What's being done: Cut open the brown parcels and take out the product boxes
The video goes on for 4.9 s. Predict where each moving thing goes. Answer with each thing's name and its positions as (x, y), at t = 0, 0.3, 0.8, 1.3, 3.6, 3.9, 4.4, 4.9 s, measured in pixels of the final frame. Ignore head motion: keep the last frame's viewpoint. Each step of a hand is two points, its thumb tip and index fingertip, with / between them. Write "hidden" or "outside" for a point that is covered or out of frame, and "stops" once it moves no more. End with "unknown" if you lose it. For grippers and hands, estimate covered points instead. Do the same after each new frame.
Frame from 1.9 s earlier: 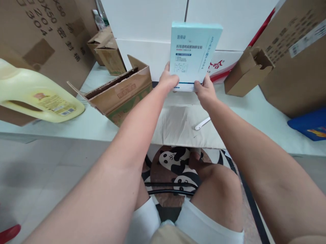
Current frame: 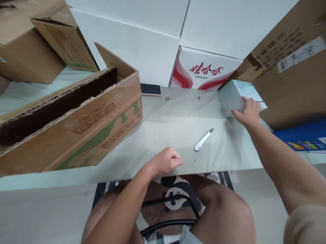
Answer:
brown carton with green print: (74, 122) (74, 122) (74, 122) (74, 122) hidden (245, 78) (242, 86) (242, 86)
light blue product box: (241, 99) (238, 94) (234, 87) (218, 93) hidden hidden hidden hidden
brown parcel with white label: (25, 51) (25, 51) (25, 51) (25, 51) (25, 51) (25, 51) (25, 51) (32, 57)
left hand: (180, 163)/(169, 161) (181, 160)/(171, 158) (181, 157)/(171, 155) (171, 158)/(157, 160) (178, 148)/(169, 153) (178, 147)/(170, 155) (164, 151)/(151, 162) (111, 163)/(89, 179)
right hand: (231, 109)/(240, 97) (228, 103)/(237, 92) (224, 96)/(233, 82) (196, 78)/(196, 73) unknown

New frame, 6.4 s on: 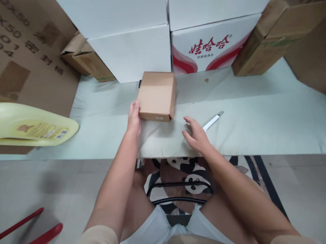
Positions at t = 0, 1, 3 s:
brown parcel with white label: (157, 96) (179, 112) (199, 130)
left hand: (137, 101)/(140, 103) (188, 152)/(188, 155) (161, 138)/(153, 134)
right hand: (183, 131)/(181, 119) (212, 137)/(208, 123) unknown

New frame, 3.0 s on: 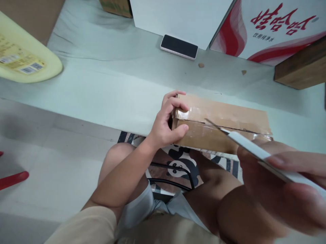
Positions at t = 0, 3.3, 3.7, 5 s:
brown parcel with white label: (222, 125) (218, 127) (221, 133) (120, 60)
white Super Meal box: hidden (229, 131) (209, 127) (273, 126)
left hand: (198, 121)/(183, 113) (179, 130)/(180, 116) (174, 131)/(175, 119) (87, 98)/(80, 99)

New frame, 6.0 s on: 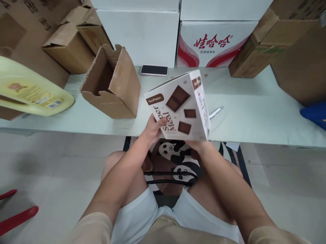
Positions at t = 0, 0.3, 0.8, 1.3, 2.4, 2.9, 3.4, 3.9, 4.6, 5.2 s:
brown parcel with white label: (112, 83) (112, 83) (112, 83) (112, 83) (112, 83) (111, 86) (215, 61) (277, 85) (253, 48) (251, 50)
white Super Meal box: (179, 107) (174, 113) (189, 78) (195, 66) (238, 58) (238, 58) (238, 58) (238, 58) hidden hidden
left hand: (165, 117)/(167, 113) (164, 123)/(159, 114) (168, 123)/(159, 90) (173, 105)/(169, 87) (176, 130)/(176, 127) (170, 135)/(171, 134) (174, 150)/(169, 151) (177, 132)/(172, 139) (176, 117)/(170, 124) (173, 117)/(165, 125)

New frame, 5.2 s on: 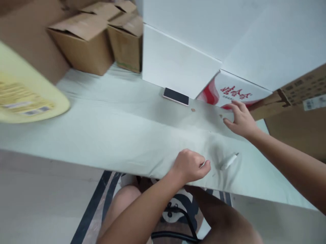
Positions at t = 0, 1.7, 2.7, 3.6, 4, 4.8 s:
plain brown taped parcel: (84, 43) (186, 143) (180, 142) (206, 158) (209, 157) (204, 153)
white utility knife: (230, 161) hidden (233, 159) (253, 176) (277, 197) (266, 202)
left hand: (206, 163)/(196, 170) (154, 126)/(158, 114) (189, 151)/(181, 135) (203, 160)/(195, 145) stops

